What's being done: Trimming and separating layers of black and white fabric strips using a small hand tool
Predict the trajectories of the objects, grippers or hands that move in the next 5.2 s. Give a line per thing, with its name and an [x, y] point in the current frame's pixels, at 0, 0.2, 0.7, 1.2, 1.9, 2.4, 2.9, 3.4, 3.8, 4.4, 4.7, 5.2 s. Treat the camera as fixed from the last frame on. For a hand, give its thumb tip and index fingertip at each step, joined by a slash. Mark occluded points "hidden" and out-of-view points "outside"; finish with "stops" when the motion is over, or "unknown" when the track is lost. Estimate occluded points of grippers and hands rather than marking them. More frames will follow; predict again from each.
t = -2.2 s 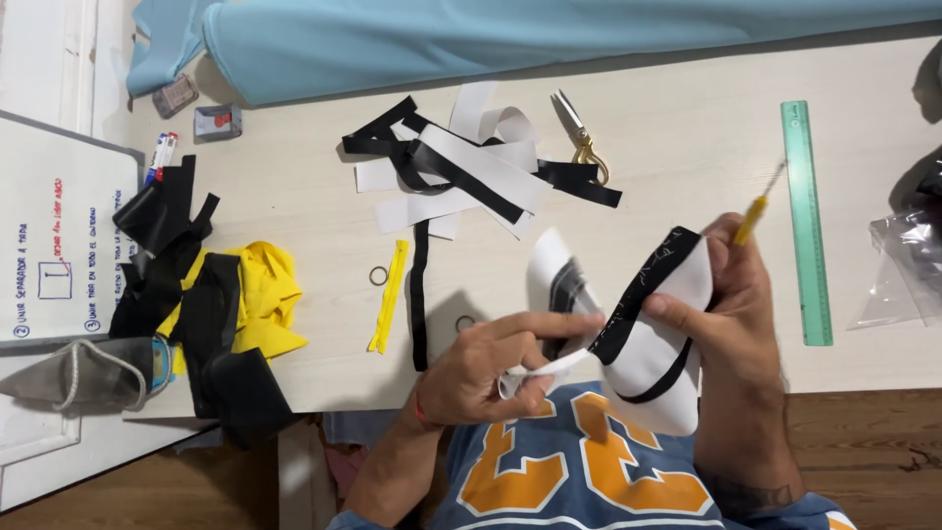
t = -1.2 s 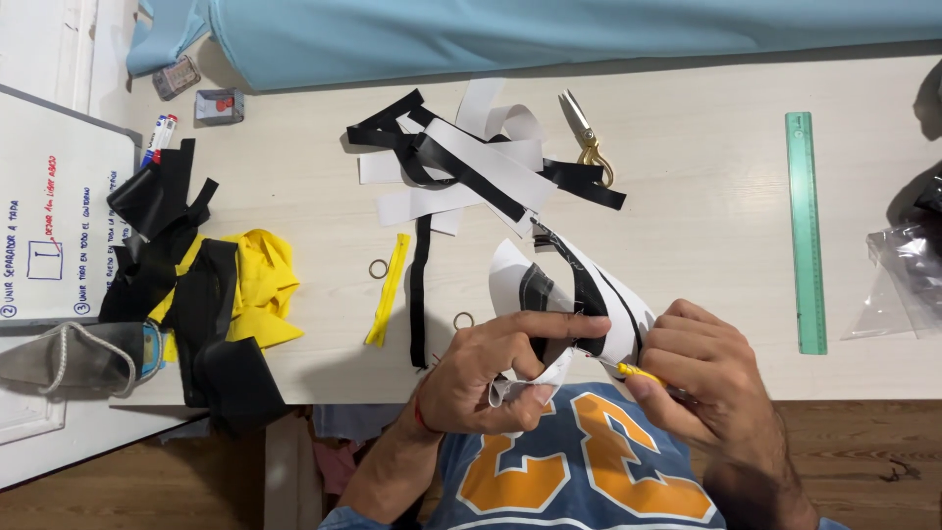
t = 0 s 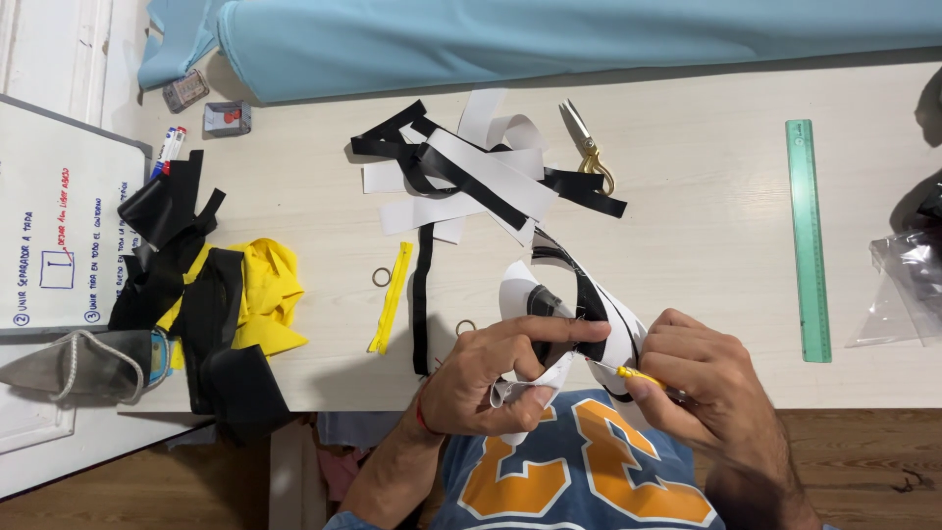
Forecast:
yellow-handled seam ripper: [633, 374] [634, 374] [628, 375] [603, 377] [632, 381] [628, 378] [659, 350] [781, 230] [728, 247] [694, 292] [611, 370] [606, 366]
white fabric piece with black stripes: [589, 317] [591, 316] [598, 322] [610, 322] [584, 316] [588, 323] [591, 330] [652, 309] [644, 326] [610, 320] [605, 304] [609, 302]
left hand: [549, 388]/[520, 388] [549, 387]/[520, 388] [566, 400]/[534, 400] [568, 415]/[539, 413] [558, 398]/[522, 404] [568, 399]/[536, 412] [545, 414]/[516, 409] [526, 325]/[524, 333] [589, 321]/[579, 312] [564, 348]/[544, 361] [566, 346]/[540, 361] [571, 352]/[547, 363]
right hand: [628, 376]/[660, 401] [628, 375]/[665, 400] [619, 373]/[659, 401] [609, 385]/[601, 389] [623, 382]/[616, 394] [619, 377]/[611, 386] [659, 366]/[650, 381] [672, 288]/[742, 240] [646, 331]/[692, 268] [696, 293]/[691, 287] [604, 368]/[629, 385] [607, 367]/[630, 392]

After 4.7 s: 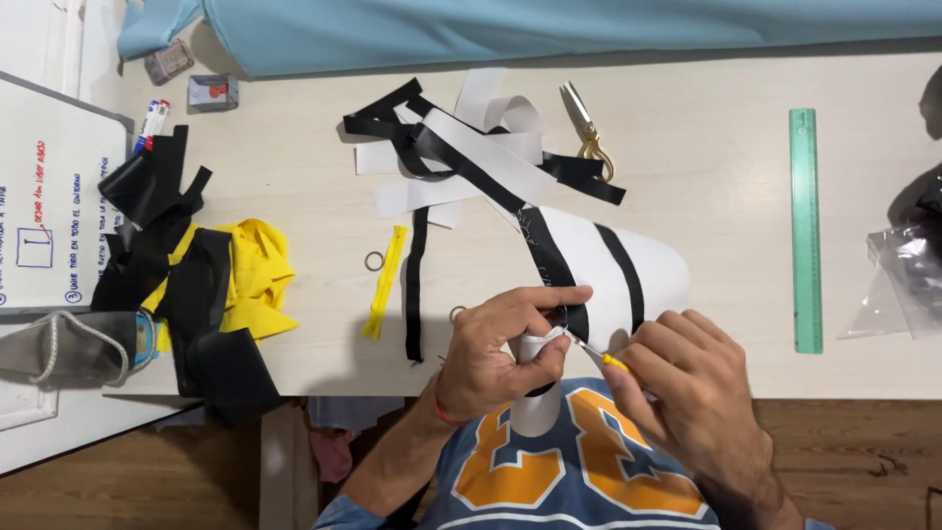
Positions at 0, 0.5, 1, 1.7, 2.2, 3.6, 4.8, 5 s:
yellow-handled seam ripper: [611, 361] [605, 357] [607, 345] [613, 361] [620, 370] [617, 371] [790, 212] [809, 241]
white fabric piece with black stripes: [606, 294] [611, 292] [609, 276] [630, 254] [636, 259] [634, 254] [649, 282] [649, 282]
left hand: [566, 337]/[539, 352] [571, 343]/[547, 354] [584, 361]/[551, 373] [578, 353]/[536, 366] [571, 354]/[534, 364] [583, 366]/[538, 368] [591, 373]/[553, 387] [550, 304]/[560, 281]
right hand: [603, 359]/[628, 377] [607, 359]/[629, 383] [622, 353]/[612, 378] [613, 362]/[632, 386] [625, 371]/[637, 391] [625, 376]/[617, 389] [688, 296]/[741, 221] [674, 306]/[758, 258]

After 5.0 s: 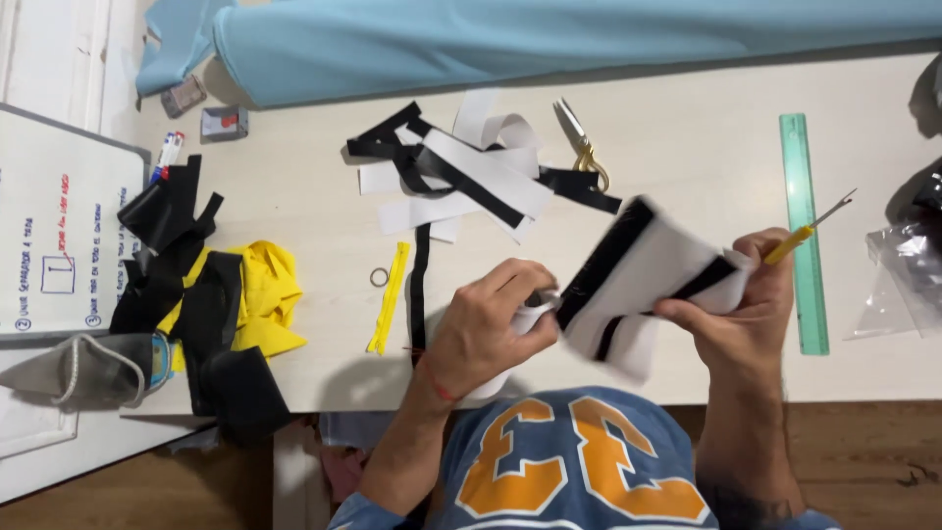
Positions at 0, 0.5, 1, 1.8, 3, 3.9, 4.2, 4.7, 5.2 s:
yellow-handled seam ripper: [793, 241] [810, 163] [680, 304] [626, 374] [633, 375] [640, 370] [639, 370] [637, 370] [630, 368]
white fabric piece with black stripes: [640, 287] [658, 289] [599, 309] [614, 278] [623, 277] [636, 259] [638, 257] [629, 244] [635, 241]
left hand: [545, 311]/[554, 289] [585, 351]/[571, 340] [536, 337]/[510, 362] [544, 341]/[515, 372] [550, 346]/[523, 379] [568, 368]/[523, 378] stops
right hand: [666, 309]/[746, 259] [679, 232]/[764, 184] [676, 300]/[694, 331] [613, 371]/[618, 359] [610, 358]/[631, 353] [619, 363]/[637, 352] [621, 362]/[636, 353] [619, 365]/[634, 351] [612, 365]/[629, 348]

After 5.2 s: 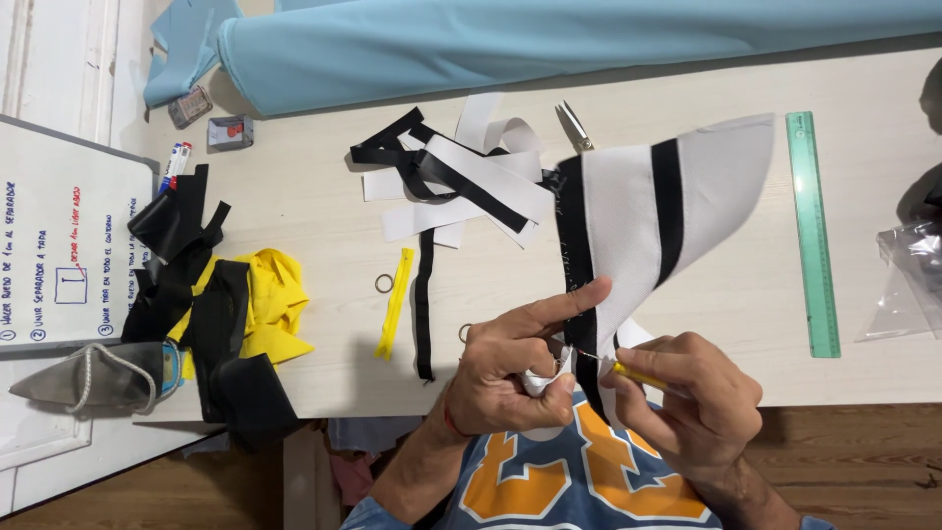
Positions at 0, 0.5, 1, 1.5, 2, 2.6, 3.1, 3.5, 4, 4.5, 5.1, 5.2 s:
yellow-handled seam ripper: [633, 374] [635, 376] [636, 375] [721, 355] [739, 283] [737, 316] [718, 294] [727, 257] [631, 336] [629, 333] stops
white fabric piece with black stripes: [636, 247] [628, 243] [637, 247] [663, 252] [633, 239] [667, 227] [568, 269] [530, 261] [529, 261] [525, 262] stops
left hand: [570, 375]/[522, 385] [569, 376]/[520, 387] [569, 376]/[521, 387] [603, 373]/[546, 380] [688, 338]/[705, 289] [640, 299]/[688, 306] [626, 294]/[624, 326] [610, 300]/[600, 298] [594, 305]/[592, 305] [589, 307]/[562, 332] [579, 303]/[565, 330] [580, 304]/[568, 327]
right hand: [614, 371]/[631, 355] [619, 379]/[635, 358] [618, 375]/[633, 356] [754, 369]/[696, 368] [677, 329]/[731, 311] [698, 311]/[681, 289] [649, 302]/[680, 295] [638, 263]/[709, 265] [632, 337]/[633, 361] [639, 334]/[619, 365] [637, 331]/[626, 380] [638, 332]/[628, 380]

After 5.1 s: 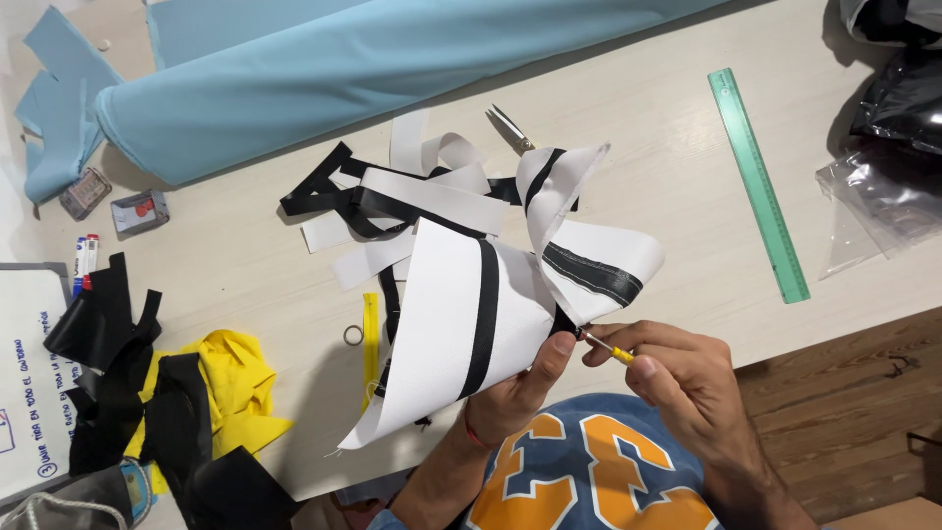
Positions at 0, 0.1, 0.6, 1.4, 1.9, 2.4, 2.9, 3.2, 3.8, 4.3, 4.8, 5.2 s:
yellow-handled seam ripper: [621, 355] [621, 355] [614, 355] [694, 414] [655, 344] [665, 303] [587, 334] [552, 352] [603, 392] [606, 380] [605, 394] [597, 385]
white fabric piece with black stripes: [497, 306] [497, 307] [505, 306] [505, 317] [482, 309] [476, 249] [472, 258] [499, 246] [524, 282] [527, 276] [551, 290] [542, 286]
left hand: [571, 339]/[562, 366] [572, 339]/[563, 362] [582, 349]/[589, 355] [600, 354]/[559, 309] [555, 360]/[561, 372] [523, 327]/[512, 274] [507, 300]/[504, 273] [476, 279]/[491, 315] [514, 313]/[517, 338] [524, 342]/[527, 361] [546, 331]/[515, 338] [556, 331]/[545, 334]
right hand: [637, 355]/[636, 401] [639, 355]/[637, 401] [633, 353]/[587, 373] [615, 378]/[657, 390] [611, 362]/[643, 340] [590, 337]/[648, 334] [530, 353]/[548, 335] [521, 385]/[517, 353] [591, 401]/[628, 401] [606, 381]/[617, 383] [603, 403]/[620, 410] [601, 395]/[611, 406]

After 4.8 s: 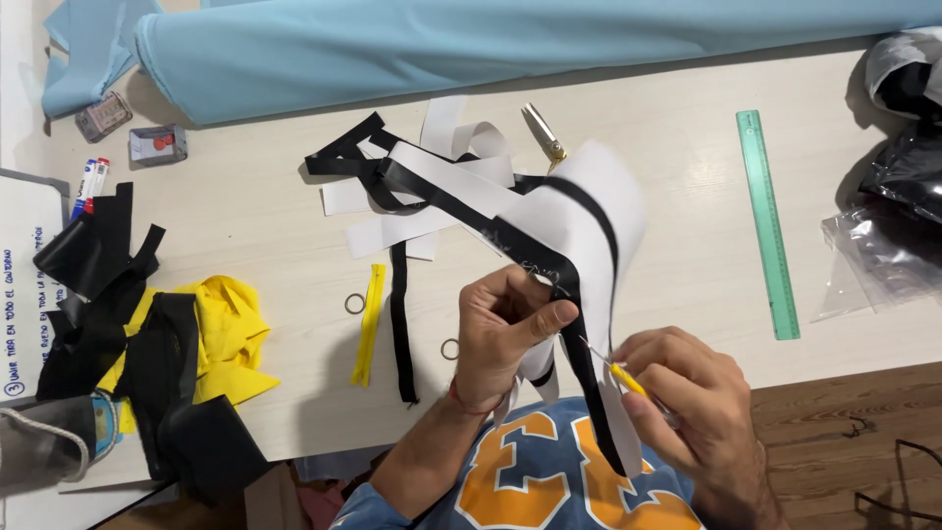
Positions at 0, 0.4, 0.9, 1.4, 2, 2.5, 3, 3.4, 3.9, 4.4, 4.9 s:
yellow-handled seam ripper: [624, 378] [614, 370] [592, 364] [688, 260] [754, 245] [641, 363] [632, 374] [628, 362] [638, 387] [634, 372] [739, 274]
white fabric piece with black stripes: [586, 272] [576, 268] [573, 278] [605, 322] [626, 319] [621, 298] [591, 270] [608, 261] [610, 268] [627, 273] [647, 327]
left hand: [575, 310]/[542, 314] [584, 312]/[571, 315] [575, 305]/[543, 331] [628, 319]/[615, 328] [599, 363]/[596, 358] [579, 356]/[555, 373] [581, 359]/[557, 379] [589, 384]/[564, 392] [581, 381]/[551, 387] [587, 402]/[557, 408] [579, 385]/[561, 396]
right hand: [624, 384]/[634, 397] [620, 378]/[623, 395] [596, 379]/[598, 374] [594, 356]/[650, 296] [635, 295]/[706, 274] [649, 366]/[640, 372] [645, 381]/[626, 398] [633, 368]/[608, 368] [649, 390]/[639, 417] [642, 384]/[613, 376] [663, 317]/[698, 264]

